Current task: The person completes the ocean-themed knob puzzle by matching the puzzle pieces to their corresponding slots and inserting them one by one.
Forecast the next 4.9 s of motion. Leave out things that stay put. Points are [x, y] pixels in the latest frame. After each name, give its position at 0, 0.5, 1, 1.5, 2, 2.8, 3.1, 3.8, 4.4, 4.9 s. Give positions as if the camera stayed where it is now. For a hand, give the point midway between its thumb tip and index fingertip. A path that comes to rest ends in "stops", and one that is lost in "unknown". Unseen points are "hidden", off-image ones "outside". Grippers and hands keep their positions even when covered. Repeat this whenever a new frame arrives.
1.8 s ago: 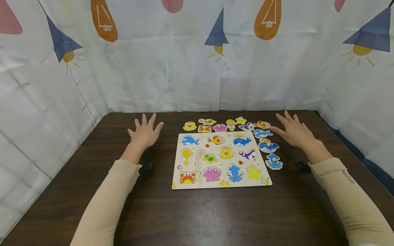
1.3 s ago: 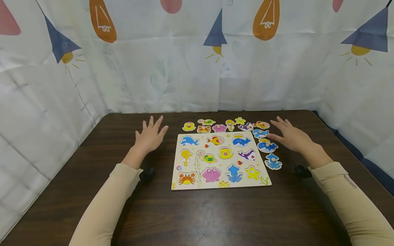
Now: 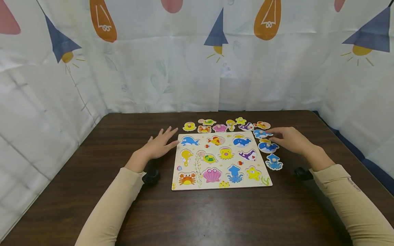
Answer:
dark blue whale puzzle piece: [268, 146] [268, 146] [267, 146] [267, 147] [268, 147] [266, 142] [260, 139] [249, 138] [244, 139] [242, 141]
right hand: [264, 137] [263, 143] [262, 146] [263, 147] [263, 147] [262, 142] [256, 139] [245, 138] [240, 139] [238, 140]

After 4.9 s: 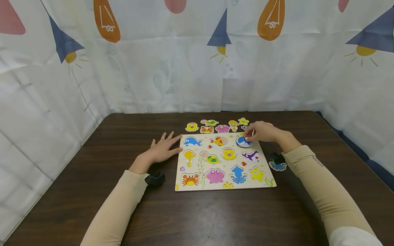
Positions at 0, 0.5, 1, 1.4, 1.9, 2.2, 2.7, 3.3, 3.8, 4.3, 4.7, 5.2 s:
right hand: [241, 141] [239, 141] [238, 142] [238, 142] [240, 142] [245, 142] [252, 147] [262, 157] [267, 163] [270, 164] stops

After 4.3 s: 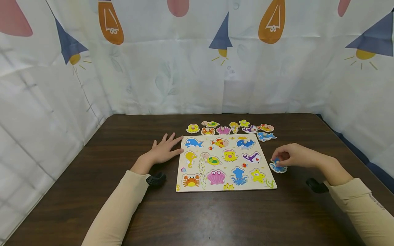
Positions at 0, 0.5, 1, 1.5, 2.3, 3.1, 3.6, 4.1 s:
blue squid puzzle piece: [278, 165] [278, 165] [278, 165] [278, 162] [260, 161] [244, 170] [239, 174] [239, 176]
right hand: [270, 165] [272, 166] [272, 166] [273, 163] [256, 163] [239, 171] [234, 175] [233, 177]

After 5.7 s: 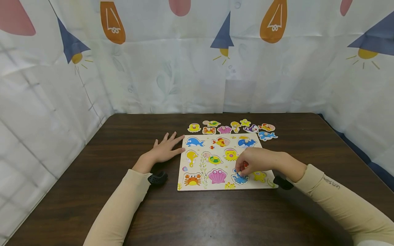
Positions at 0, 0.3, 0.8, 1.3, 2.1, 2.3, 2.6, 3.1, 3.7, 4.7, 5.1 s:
light blue dolphin puzzle piece: [268, 136] [268, 136] [268, 136] [268, 136] [268, 136] [267, 135] [267, 135] [267, 135] [269, 133] [253, 132] [244, 132]
right hand: [234, 178] [234, 178] [240, 164] [256, 135] [260, 133] [262, 134] [263, 136] [262, 136] [264, 133] [248, 132] [239, 133]

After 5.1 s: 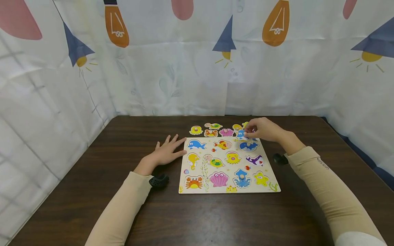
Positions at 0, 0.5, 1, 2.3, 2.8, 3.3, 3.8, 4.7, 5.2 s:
light blue dolphin puzzle piece: [245, 135] [230, 135] [218, 137] [198, 144] stops
right hand: [241, 136] [225, 136] [213, 139] [191, 144] [189, 144] [188, 145] [188, 144] [214, 130] [230, 125]

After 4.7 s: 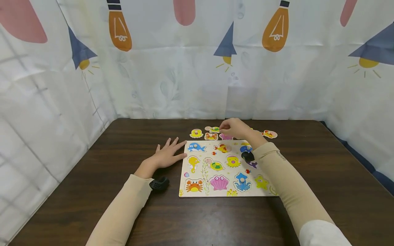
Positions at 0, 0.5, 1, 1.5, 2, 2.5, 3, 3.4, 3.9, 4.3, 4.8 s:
purple orca puzzle piece: [254, 135] [254, 135] [254, 135] [254, 135] [253, 135] [253, 135] [252, 133] [254, 135] [252, 140] [252, 144] [251, 154]
right hand: [214, 132] [231, 128] [244, 131] [250, 134] [251, 136] [249, 136] [250, 134] [251, 136] [250, 142] [249, 149] [249, 161]

